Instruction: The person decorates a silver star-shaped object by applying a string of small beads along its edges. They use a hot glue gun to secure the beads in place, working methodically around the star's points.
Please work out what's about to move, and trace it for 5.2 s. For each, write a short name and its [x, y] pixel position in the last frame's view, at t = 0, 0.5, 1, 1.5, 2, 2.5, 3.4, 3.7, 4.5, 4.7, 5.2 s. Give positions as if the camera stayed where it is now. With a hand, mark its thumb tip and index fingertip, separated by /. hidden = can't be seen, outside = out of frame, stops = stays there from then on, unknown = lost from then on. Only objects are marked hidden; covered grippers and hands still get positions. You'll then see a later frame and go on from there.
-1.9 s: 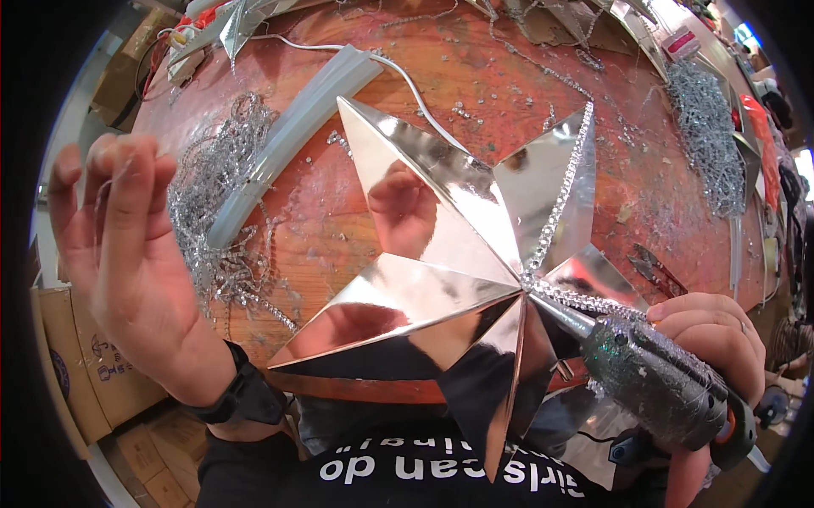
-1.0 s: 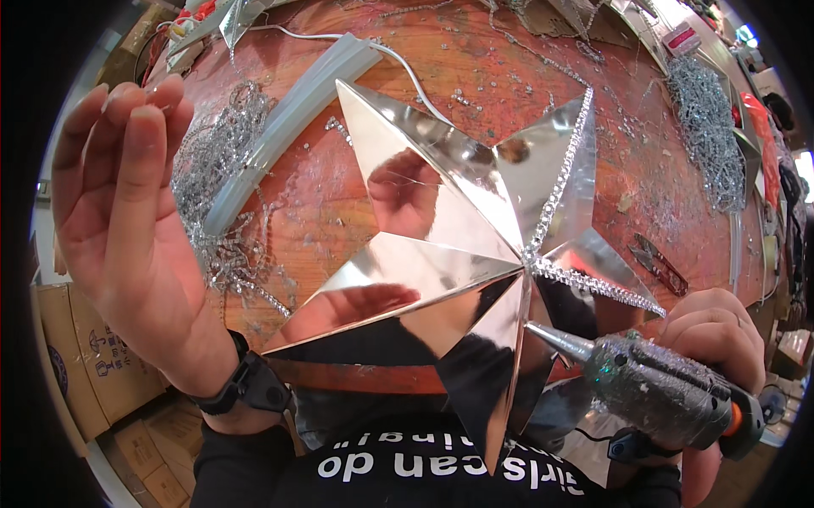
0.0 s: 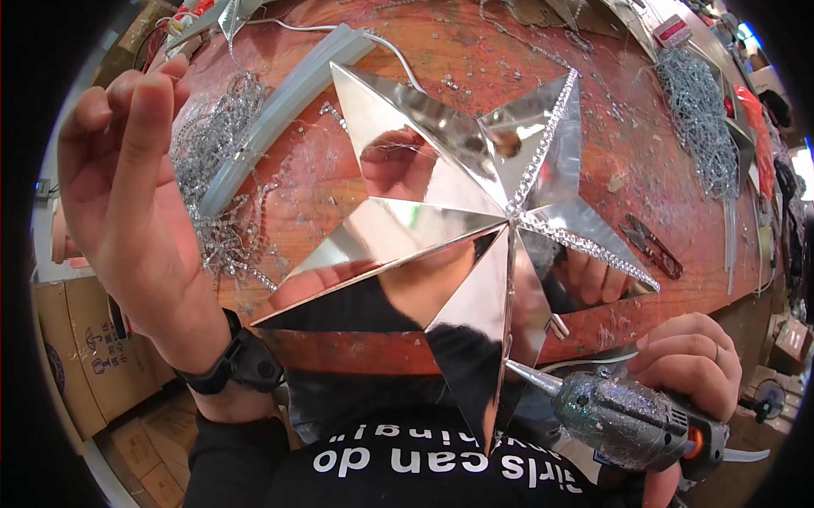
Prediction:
dark green hot glue gun: [630, 420] [618, 448] [601, 474] [618, 480] [595, 468] [673, 383] [620, 469] [613, 456] [608, 471] [602, 478] [738, 297]
left hand: [146, 109]/[120, 105] [150, 95]/[131, 78] [145, 88]/[146, 71] [143, 88]/[169, 76] [209, 29]/[214, 11] [184, 59]/[202, 27] [204, 57]/[220, 27] [206, 71]/[225, 37] [226, 66]/[245, 33] [224, 69]/[243, 33] [106, 166]/[108, 104]
right hand: [624, 503]/[654, 378] [625, 443]/[633, 404] [619, 443]/[625, 429] outside/[638, 436] [598, 488]/[614, 425] [675, 445]/[666, 369] outside/[640, 431] [613, 502]/[635, 415] [615, 463]/[635, 427] [615, 458]/[629, 431] [766, 325]/[735, 292]

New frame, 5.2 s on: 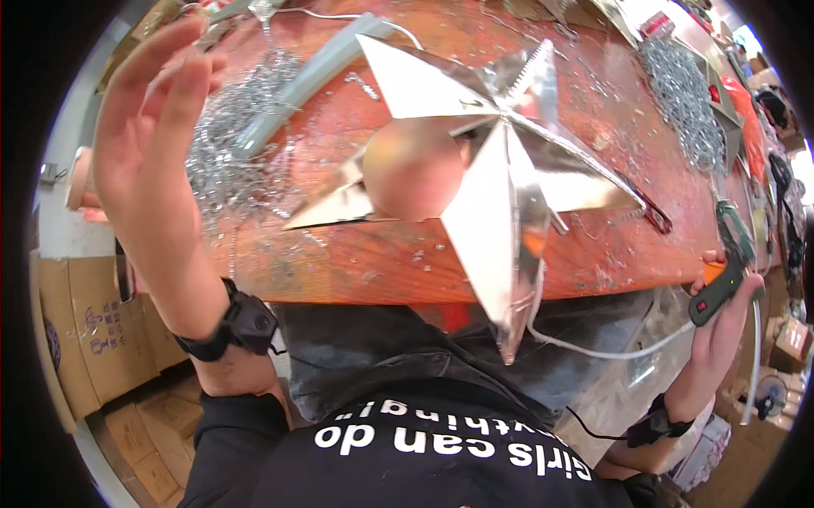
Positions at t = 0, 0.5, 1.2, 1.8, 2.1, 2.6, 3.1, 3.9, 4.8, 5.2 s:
dark green hot glue gun: [730, 251] [709, 211] [714, 217] stops
silver bead strand: hidden hidden [254, 278] [297, 479] [427, 504] [568, 323] [585, 290] [607, 228] [606, 238] [599, 236]
left hand: [188, 63]/[194, 26] [269, 253]/[272, 231] [279, 320]/[274, 311] [285, 506]/[279, 485] [353, 496]/[329, 481] [437, 280]/[437, 272] [506, 216]/[472, 197] [484, 117]/[473, 106] [514, 113]/[497, 101] [503, 106]/[528, 37]
right hand: [762, 277]/[727, 251] [719, 223]/[720, 219] [712, 392]/[698, 413] [329, 502]/[302, 461] outside [658, 375]/[642, 397] [663, 358]/[657, 373] [677, 369]/[670, 387] [655, 391]/[659, 399] [647, 393]/[651, 399]

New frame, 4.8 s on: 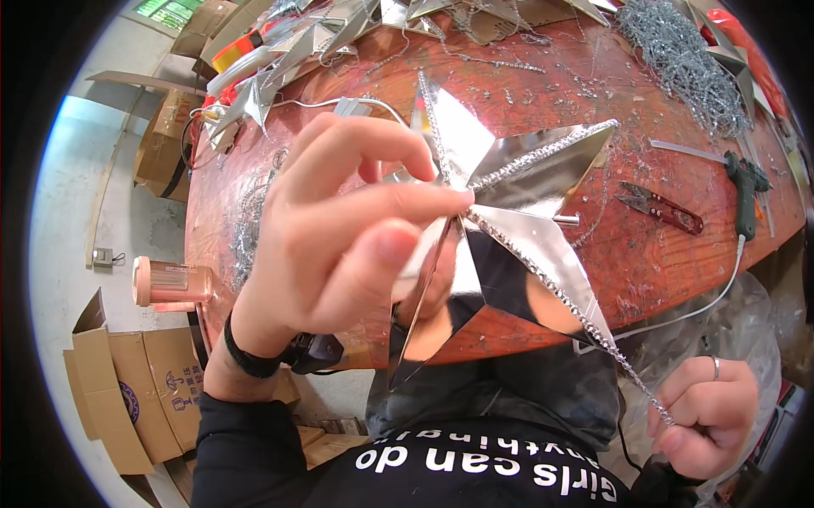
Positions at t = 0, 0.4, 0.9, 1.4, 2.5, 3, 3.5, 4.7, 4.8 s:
silver bead strand: [567, 302] [563, 299] [559, 295] [547, 287] [544, 279] [531, 260] [539, 268] [549, 267] [549, 267]
left hand: [407, 242]/[437, 189] [442, 194]/[448, 103] [443, 195]/[446, 104] [440, 186]/[451, 104] [443, 186]/[454, 112] [441, 188]/[453, 118] [443, 186]/[454, 118] [376, 127]/[403, 83] [227, 105]/[260, 60]
right hand: [663, 433]/[677, 435] [652, 436]/[669, 434] [643, 416]/[658, 416] [634, 386]/[650, 399] [664, 364]/[665, 339] [612, 341]/[578, 280] [597, 354]/[590, 299] [615, 173]/[588, 126] [694, 168]/[688, 134]

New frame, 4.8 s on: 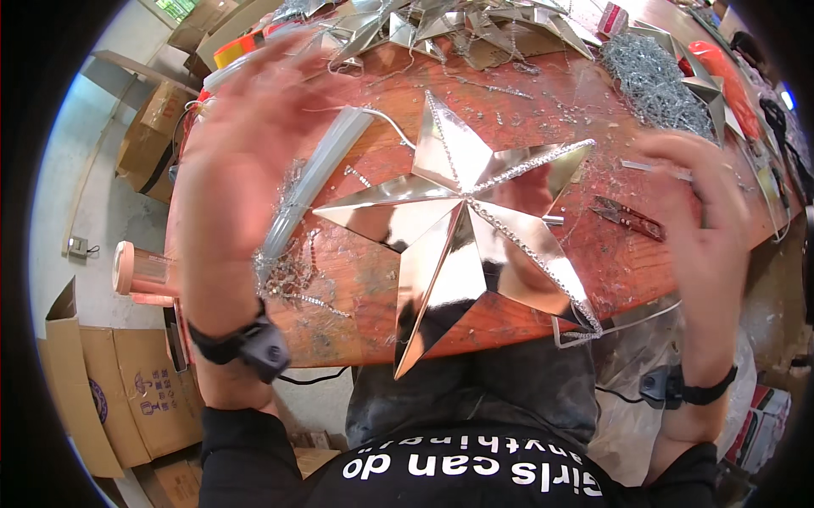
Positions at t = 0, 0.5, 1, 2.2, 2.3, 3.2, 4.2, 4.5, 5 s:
large mirrored silver star: [463, 201] [464, 200] [491, 206] [498, 209] stops
dark green hot glue gun: [708, 197] [708, 194] [790, 186] [637, 252] [642, 253] [648, 337] [650, 406] [642, 414] [665, 421]
left hand: [266, 83]/[297, 49] [322, 173]/[330, 174] [365, 243]/[350, 231] [310, 195]/[320, 219] [321, 203]/[325, 226] [325, 204]/[326, 169] [302, 192]/[301, 150] [302, 181]/[284, 144] [289, 181]/[300, 152]
right hand: [663, 178]/[658, 151] [696, 210]/[726, 205] [783, 183]/[775, 171] [660, 328]/[660, 230] [672, 367]/[666, 235] [648, 412]/[669, 296] [665, 488]/[670, 357] [660, 493]/[666, 364] [676, 432]/[683, 368]

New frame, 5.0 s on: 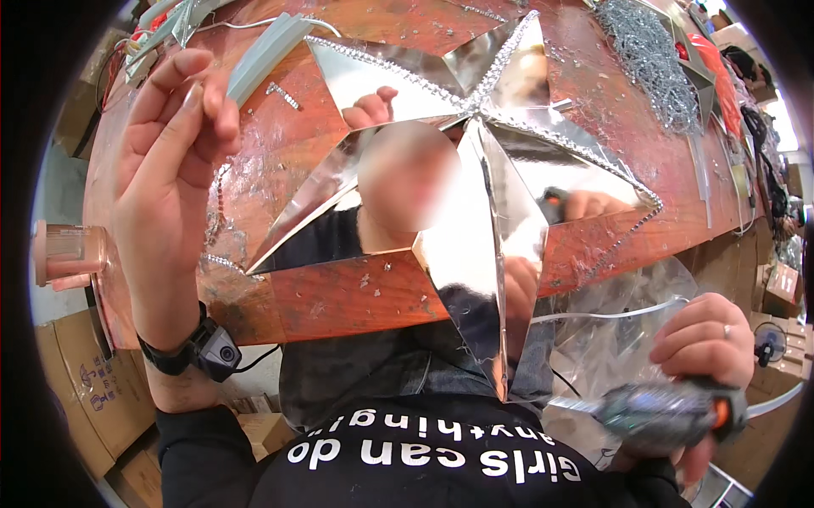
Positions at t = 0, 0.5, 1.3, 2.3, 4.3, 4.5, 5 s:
dark green hot glue gun: [661, 414] [687, 194] [686, 206] stops
silver bead strand: [223, 262] [223, 262] [223, 262] [247, 285] [549, 375] [583, 369] [601, 321]
left hand: [188, 95]/[210, 58] [294, 174]/[261, 102] [143, 367]/[124, 358] [273, 334]/[262, 311] [462, 264]/[476, 240] [487, 288]/[506, 260] [488, 246]/[517, 221]
right hand: [668, 425]/[676, 355] [689, 216]/[703, 203] [275, 347]/[239, 317] [310, 360]/[322, 355] [584, 467]/[553, 478] [612, 429]/[576, 447] [654, 386]/[623, 417]

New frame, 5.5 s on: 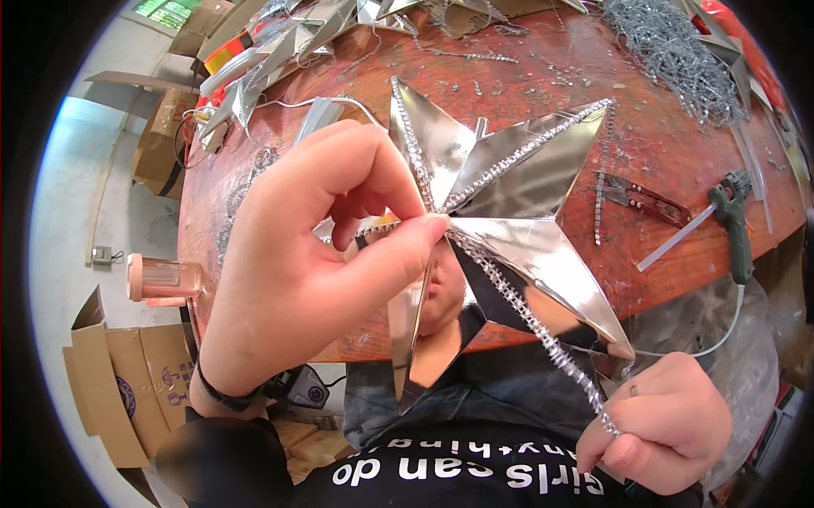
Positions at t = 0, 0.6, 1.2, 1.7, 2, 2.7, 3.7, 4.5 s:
silver bead strand: [534, 326] [535, 326] [547, 324] [558, 306] [558, 301] [552, 297] stops
left hand: [405, 232]/[386, 227] [416, 239]/[438, 162] [422, 222]/[431, 137] [400, 173]/[441, 138] [426, 216]/[435, 147] [422, 208]/[424, 136] [430, 205]/[433, 138] [435, 206]/[446, 149]
right hand: [609, 447]/[588, 463] [608, 439]/[587, 464] [622, 442]/[598, 459] [677, 413]/[638, 424] [666, 387]/[654, 403] [645, 372]/[645, 398] [665, 337]/[661, 335] [616, 394]/[622, 337]

